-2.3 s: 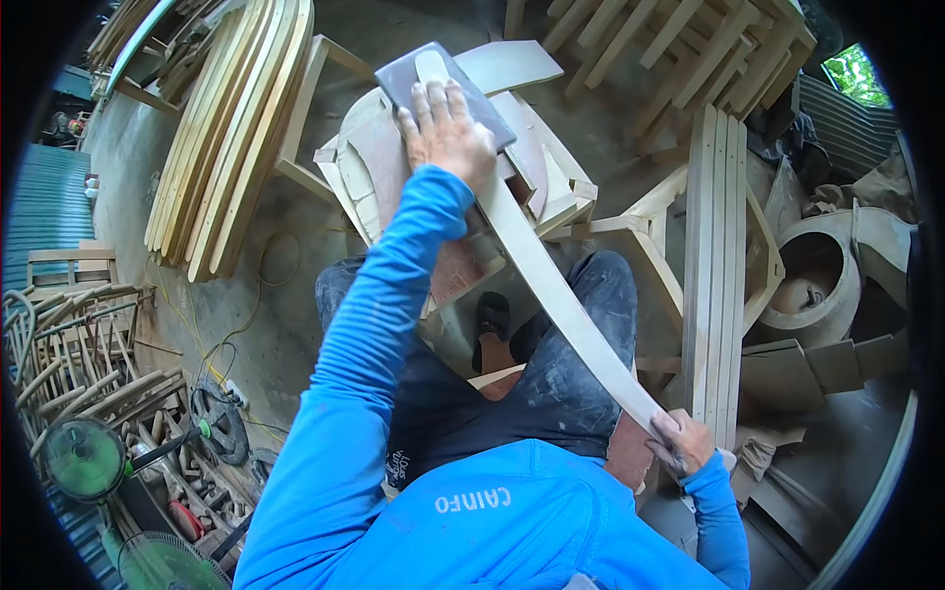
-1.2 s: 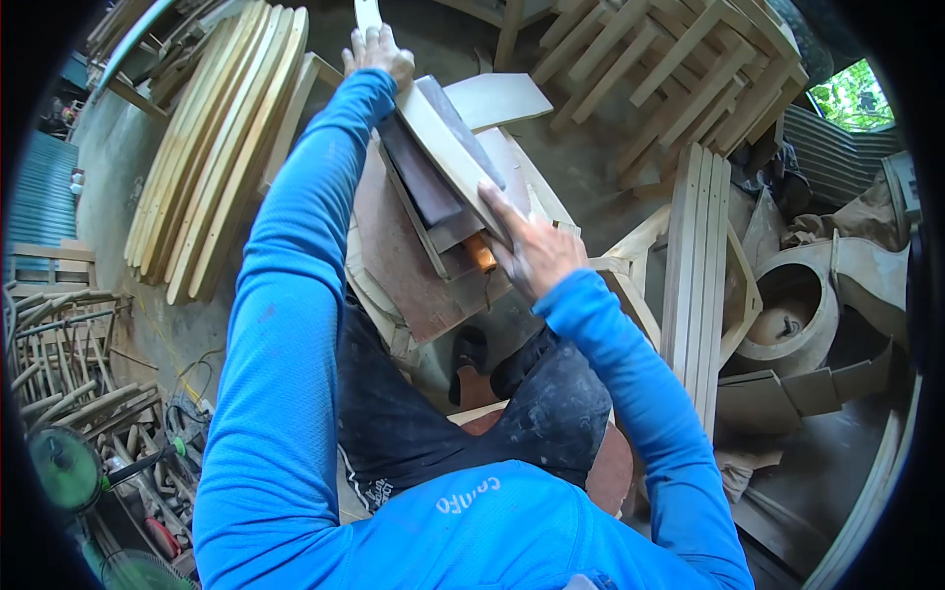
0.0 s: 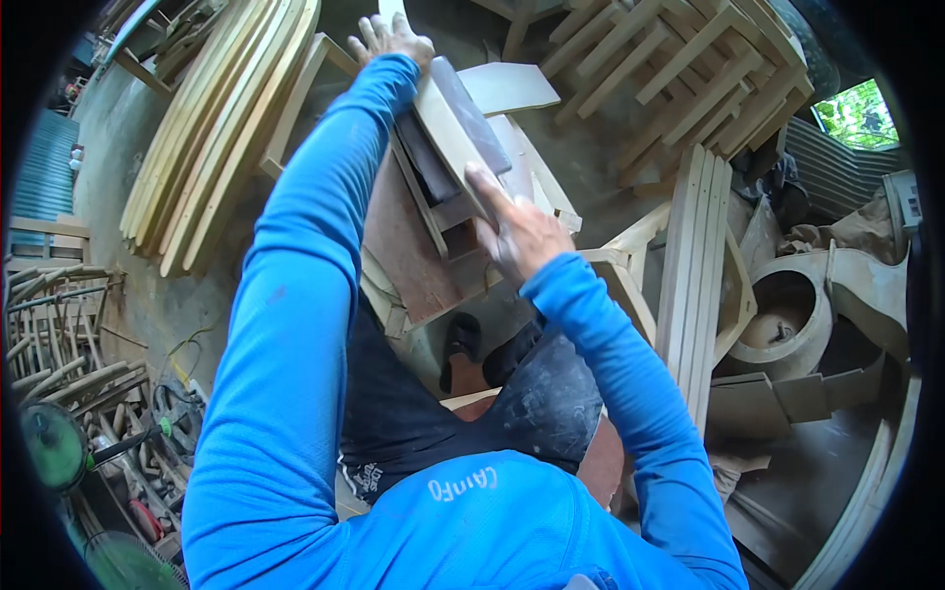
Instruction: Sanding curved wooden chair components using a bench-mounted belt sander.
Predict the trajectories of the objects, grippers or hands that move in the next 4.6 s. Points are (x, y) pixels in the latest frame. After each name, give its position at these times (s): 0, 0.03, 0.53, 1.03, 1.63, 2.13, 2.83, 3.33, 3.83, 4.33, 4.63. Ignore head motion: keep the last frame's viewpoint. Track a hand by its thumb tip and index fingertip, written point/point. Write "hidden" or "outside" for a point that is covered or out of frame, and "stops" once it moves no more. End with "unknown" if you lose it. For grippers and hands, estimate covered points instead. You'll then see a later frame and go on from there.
curved pale wooden chair slat: (431, 109) (433, 109) (449, 159) (408, 87) (388, 39) (398, 46) (460, 178) (521, 323) (519, 332) (518, 349) (500, 289)
left hand: (410, 36)/(386, 10) (418, 41)/(392, 15) (461, 135)/(424, 93) (421, 42)/(397, 13) outside (389, 8)/outside (432, 104)/(397, 65) (429, 92)/(401, 53) (427, 107)/(397, 67) (451, 151)/(418, 103) (422, 89)/(394, 53)
right hand: (483, 229)/(474, 172) (482, 221)/(474, 164) (535, 359)/(558, 306) (475, 214)/(498, 175) (408, 99)/(433, 69) (420, 109)/(443, 75) (564, 344)/(574, 296) (648, 463)/(649, 447) (660, 473)/(664, 459) (661, 492)/(666, 477) (665, 465)/(669, 446)

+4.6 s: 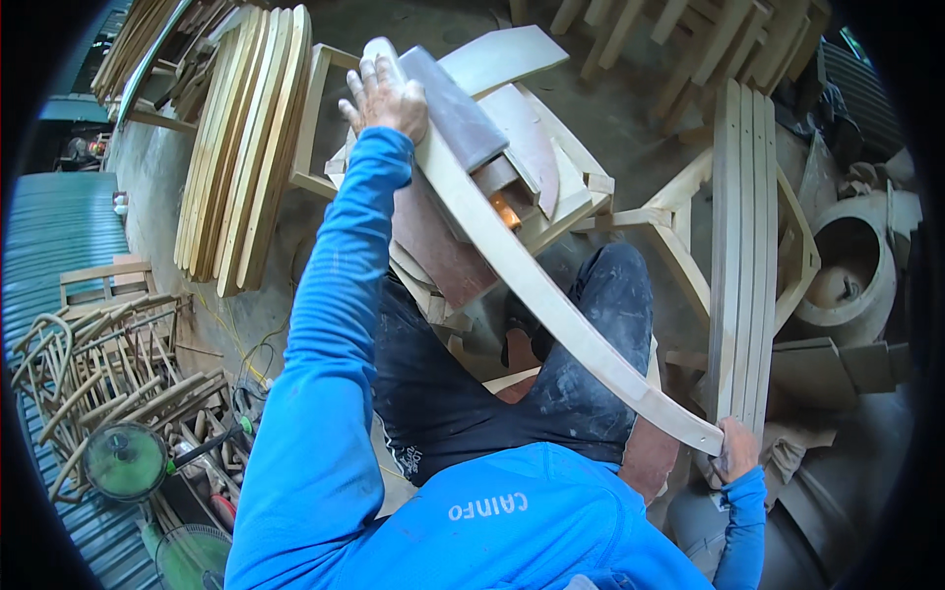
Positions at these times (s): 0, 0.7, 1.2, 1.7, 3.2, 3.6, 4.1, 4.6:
curved pale wooden chair slat: (520, 271) (519, 263) (462, 171) (424, 101) (364, 41) (358, 39) (429, 127) (540, 290)
right hand: (717, 448)/(722, 428) (681, 452)/(689, 416) (624, 373)/(618, 324) (506, 248)/(490, 185) (402, 108)/(419, 71) (379, 108)/(402, 71) (568, 314)/(571, 265) (677, 461)/(686, 436)

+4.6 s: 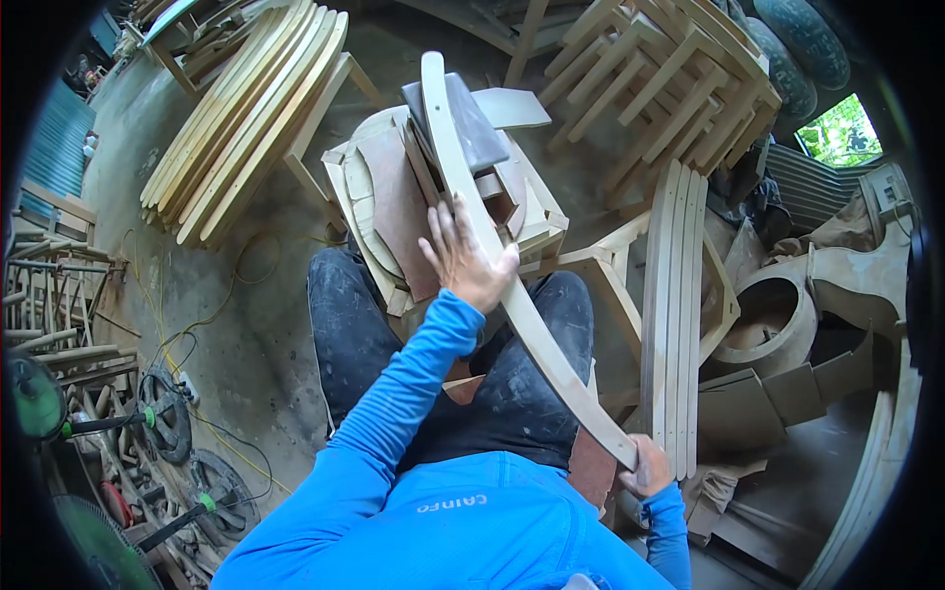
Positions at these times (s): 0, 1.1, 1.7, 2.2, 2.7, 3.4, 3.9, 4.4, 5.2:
curved pale wooden chair slat: (508, 286) (588, 297) (580, 278) (535, 189) (508, 156) (532, 176) (485, 123) (552, 195) (469, 94)
left hand: (514, 254)/(455, 197) (528, 166)/(482, 122) (511, 157)/(462, 110) (457, 89)/(411, 59) (403, 50)/(366, 36) (466, 80)/(438, 61) (413, 46)/(415, 39) (500, 109)/(469, 81) (435, 47)/(411, 34)
right hand: (621, 468)/(629, 441) (620, 504)/(601, 509) (621, 482)/(609, 493) (616, 408)/(605, 433) (570, 327)/(573, 338) (585, 412)/(595, 407) (516, 254)/(521, 264) (602, 438)/(616, 429) (551, 216)/(562, 196)

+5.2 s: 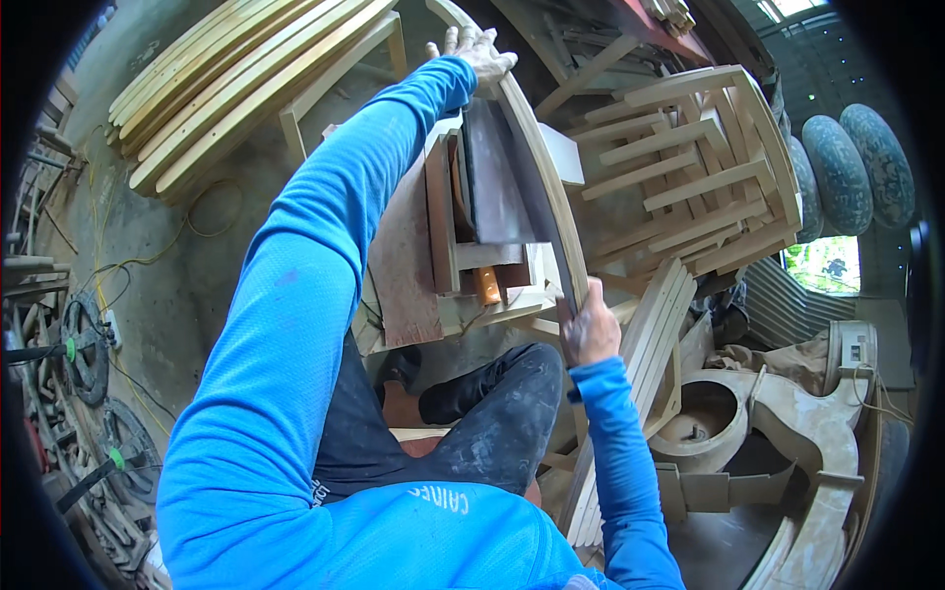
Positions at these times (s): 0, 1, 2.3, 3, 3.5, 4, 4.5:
curved pale wooden chair slat: (529, 133) (564, 269) (570, 325) (535, 209) (542, 250) (529, 218) (508, 144)
left hand: (509, 57)/(485, 28) (545, 164)/(542, 134) (588, 276)/(581, 206) (518, 102)/(509, 67) (550, 192)/(540, 131) (531, 150)/(515, 96) (480, 52)/(481, 48)
right hand: (563, 303)/(582, 287) (607, 486)/(624, 461) (535, 517)/(551, 513) (531, 409)/(548, 397) (530, 437)/(543, 430) (525, 417)/(546, 398) (525, 320)/(547, 283)

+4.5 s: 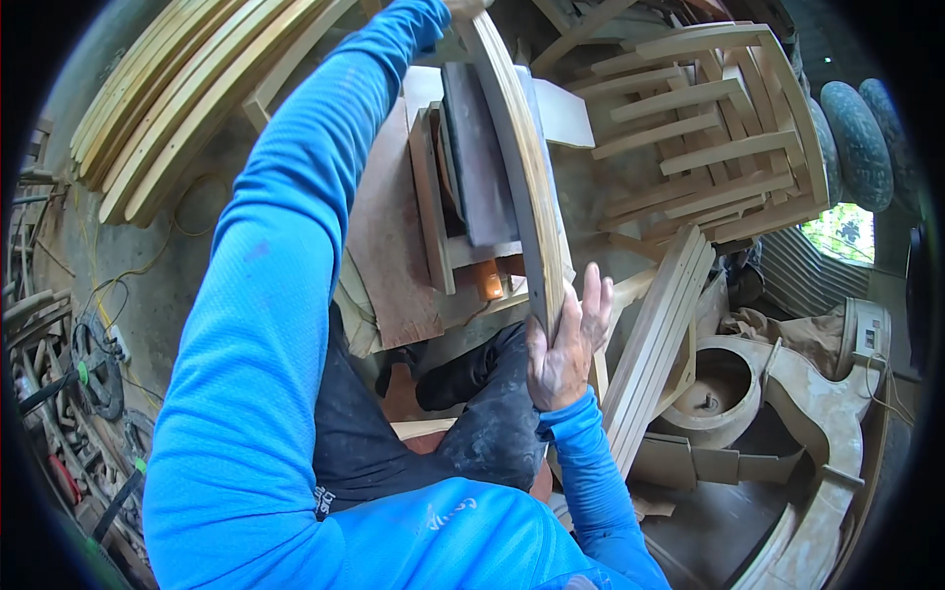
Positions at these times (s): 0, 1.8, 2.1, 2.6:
curved pale wooden chair slat: (511, 118) (512, 111) (528, 146) (504, 61)
left hand: (472, 10)/(473, 4) (534, 112)/(499, 40) (563, 239)/(540, 154) (525, 64)/(489, 11)
right hand: (535, 324)/(560, 286) (521, 274)/(551, 226) (524, 379)/(550, 344) (520, 227)/(547, 178)

